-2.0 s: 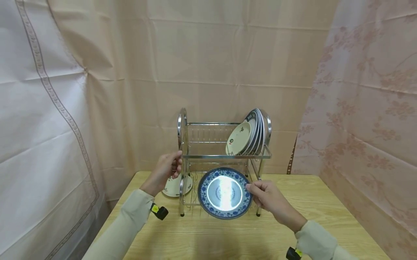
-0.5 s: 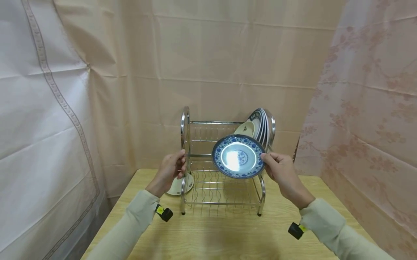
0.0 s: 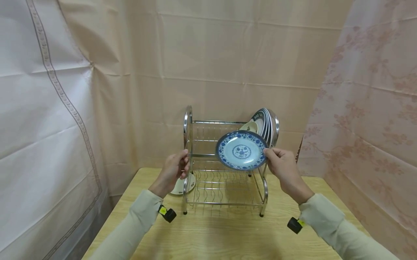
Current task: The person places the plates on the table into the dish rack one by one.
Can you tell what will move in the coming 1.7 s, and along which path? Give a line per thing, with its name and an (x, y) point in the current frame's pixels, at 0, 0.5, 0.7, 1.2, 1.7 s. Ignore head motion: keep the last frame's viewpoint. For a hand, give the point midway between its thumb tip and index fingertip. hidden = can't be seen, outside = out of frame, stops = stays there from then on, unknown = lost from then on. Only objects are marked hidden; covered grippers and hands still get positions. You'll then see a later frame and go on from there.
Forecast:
blue and white patterned plate: (242, 151) (244, 145) (245, 142) (244, 137) hidden
right hand: (268, 156) (266, 149) (266, 147) (266, 143) unknown

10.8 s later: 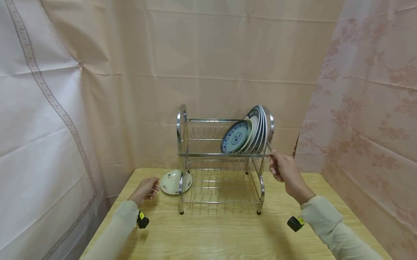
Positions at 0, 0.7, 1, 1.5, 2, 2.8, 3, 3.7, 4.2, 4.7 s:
cream plate with small flower motifs: (176, 182) (176, 182) (176, 182) (177, 181) (176, 182) (173, 185) (171, 185) (166, 185) (160, 183) (157, 180)
left hand: (160, 182) (158, 186) (160, 187) (163, 191) (165, 193) (161, 192) (160, 192) (155, 191) (149, 190) (145, 188)

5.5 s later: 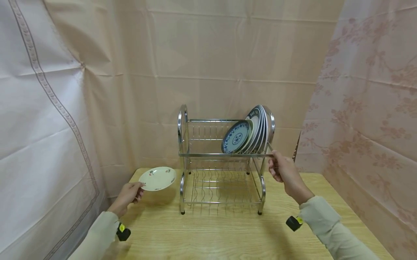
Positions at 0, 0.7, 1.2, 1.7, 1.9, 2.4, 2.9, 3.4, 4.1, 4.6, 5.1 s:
cream plate with small flower motifs: (157, 178) (155, 180) (154, 182) (154, 183) (154, 184) (159, 186) (165, 189) (173, 193) (182, 198) (188, 201) (194, 203)
left hand: (145, 188) (141, 189) (139, 190) (138, 192) (139, 191) (142, 193) (149, 194) (157, 197) (166, 200) (171, 202) (177, 204)
right hand: (271, 158) (271, 158) (272, 158) (272, 158) (272, 158) (271, 158) (271, 159) (271, 158) (272, 159) (266, 172) (245, 192)

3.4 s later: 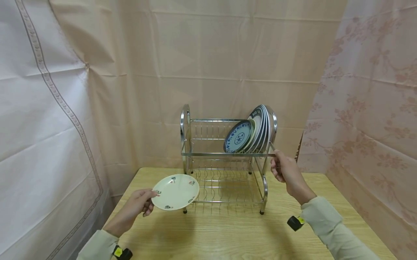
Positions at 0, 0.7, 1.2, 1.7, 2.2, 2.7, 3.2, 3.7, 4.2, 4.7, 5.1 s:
cream plate with small flower motifs: (175, 192) (184, 197) (190, 199) (196, 202) (202, 204) (207, 206) (210, 207) (216, 203) (222, 200) (227, 197) (227, 196)
left hand: (159, 196) (168, 199) (173, 201) (179, 203) (185, 203) (190, 204) (192, 205) (185, 197) (181, 170) (185, 157) (185, 154)
right hand: (274, 158) (274, 158) (268, 172) (247, 191) (236, 202) (231, 208) (232, 210) (236, 204) (243, 200) (248, 198) (250, 197)

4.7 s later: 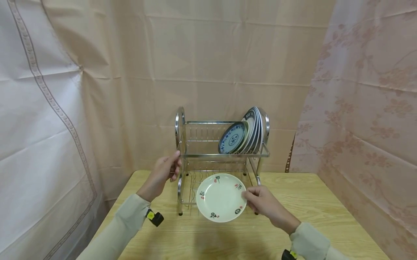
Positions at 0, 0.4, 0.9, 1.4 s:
cream plate with small flower motifs: (222, 197) (222, 197) (226, 189) hidden
right hand: (242, 198) (245, 197) (249, 189) unknown

